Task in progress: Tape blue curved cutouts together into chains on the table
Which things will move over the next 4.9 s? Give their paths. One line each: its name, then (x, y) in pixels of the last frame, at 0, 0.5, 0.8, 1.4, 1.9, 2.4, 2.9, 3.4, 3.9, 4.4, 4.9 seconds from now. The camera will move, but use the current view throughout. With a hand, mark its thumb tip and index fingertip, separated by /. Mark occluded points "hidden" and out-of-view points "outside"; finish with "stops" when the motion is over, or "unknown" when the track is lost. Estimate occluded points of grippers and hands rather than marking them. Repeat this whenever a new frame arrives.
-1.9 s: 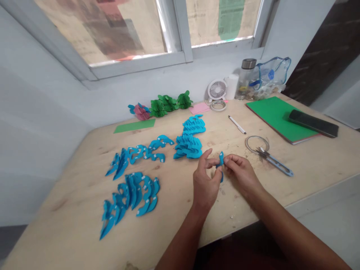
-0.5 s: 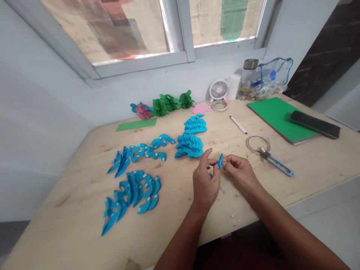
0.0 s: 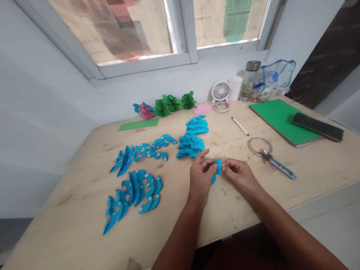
blue curved paper cutout: (217, 170) (216, 172) (222, 177) (230, 176) (230, 178) (230, 176) (228, 174) (230, 176) (221, 176) (220, 176) (222, 180)
small white piece of tape: hidden (222, 166) (225, 159) (228, 157) (229, 157) (229, 157) (226, 156) (227, 157) (230, 157) (221, 163) (225, 159)
left hand: (218, 165)/(210, 151) (217, 164)/(210, 151) (226, 169)/(223, 155) (229, 173)/(229, 155) (231, 174)/(230, 155) (230, 174)/(229, 156) (227, 171)/(225, 154) (229, 173)/(229, 156) (221, 167)/(211, 149) (222, 166)/(212, 151) (225, 168)/(221, 154)
right hand: (220, 169)/(223, 173) (222, 167)/(223, 171) (225, 160)/(225, 161) (229, 159)/(228, 159) (229, 159)/(232, 162) (230, 158)/(232, 162) (229, 157)/(230, 162) (229, 158)/(230, 161) (230, 159)/(232, 161) (223, 164)/(223, 168) (227, 159)/(227, 161)

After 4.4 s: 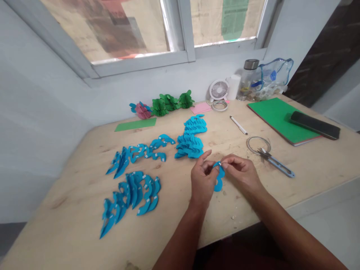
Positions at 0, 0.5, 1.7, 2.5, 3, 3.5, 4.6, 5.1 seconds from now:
blue curved paper cutout: (219, 176) (221, 180) (229, 176) (226, 183) stops
small white piece of tape: (220, 164) (224, 159) stops
left hand: (221, 166)/(211, 151) (224, 168)/(219, 154) (227, 172)/(228, 156) stops
right hand: (222, 164)/(222, 168) (226, 159)/(226, 161) stops

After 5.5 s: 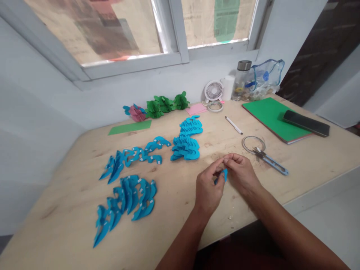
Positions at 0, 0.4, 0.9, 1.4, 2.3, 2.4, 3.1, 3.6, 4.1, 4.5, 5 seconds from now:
blue curved paper cutout: (224, 175) (224, 180) (221, 183) (222, 182) (223, 178) (223, 175) (222, 183) (217, 180) (219, 180) (220, 180) (221, 173)
left hand: (223, 173)/(225, 158) (223, 172)/(224, 158) (223, 172)/(221, 157) (223, 171)/(221, 157) (222, 172)/(223, 157) (222, 172)/(224, 157) (224, 173)/(224, 161) (219, 169)/(215, 156) (220, 170)/(220, 158) stops

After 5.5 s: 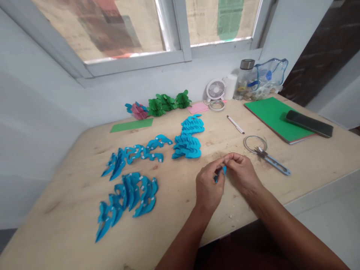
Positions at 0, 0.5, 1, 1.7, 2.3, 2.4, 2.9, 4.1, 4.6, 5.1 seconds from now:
blue curved paper cutout: (223, 171) (222, 180) (217, 178) (215, 167) (216, 166) (215, 166) (214, 166) (217, 173) stops
left hand: (221, 171)/(225, 159) (222, 170)/(221, 157) (218, 167)/(216, 155) (214, 167)/(215, 155) (214, 166)/(214, 156) (213, 166)/(213, 156) (212, 164)/(210, 155) (215, 166)/(213, 156) stops
right hand: (223, 161)/(225, 161) (223, 159)/(226, 160) (223, 159)/(224, 162) (219, 164)/(218, 168) (219, 165)/(219, 168) (219, 164)/(218, 168) (219, 161)/(218, 166) (220, 165)/(221, 167) (221, 162)/(221, 166) (223, 158)/(222, 155)

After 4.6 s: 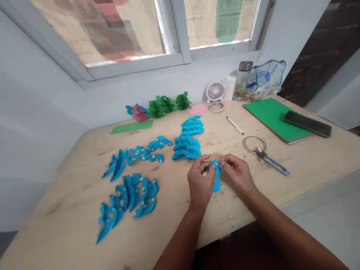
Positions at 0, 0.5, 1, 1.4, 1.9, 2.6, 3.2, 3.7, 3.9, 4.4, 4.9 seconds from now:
blue curved paper cutout: (217, 175) (215, 175) (215, 175) (215, 176) (214, 176) (214, 172) (214, 168) (215, 165) (214, 165) stops
right hand: (221, 162)/(221, 167) (223, 159)/(222, 156) (219, 164)/(219, 154) (219, 165)/(219, 155) (220, 166)/(216, 165) stops

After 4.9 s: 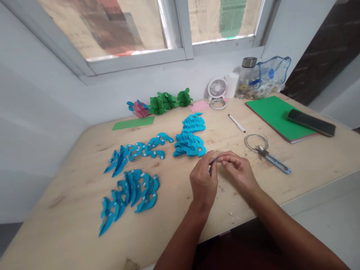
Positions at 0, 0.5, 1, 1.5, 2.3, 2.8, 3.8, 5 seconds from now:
blue curved paper cutout: (213, 164) (216, 169) (217, 172) (217, 171) (218, 172) (220, 173) (221, 177) (216, 187)
left hand: (213, 163)/(214, 152) (212, 162)/(210, 152) (215, 162)/(209, 151) (216, 162)/(210, 152) (216, 160)/(213, 153) (214, 161)/(213, 153) (217, 163)/(219, 157) (216, 158)/(215, 172)

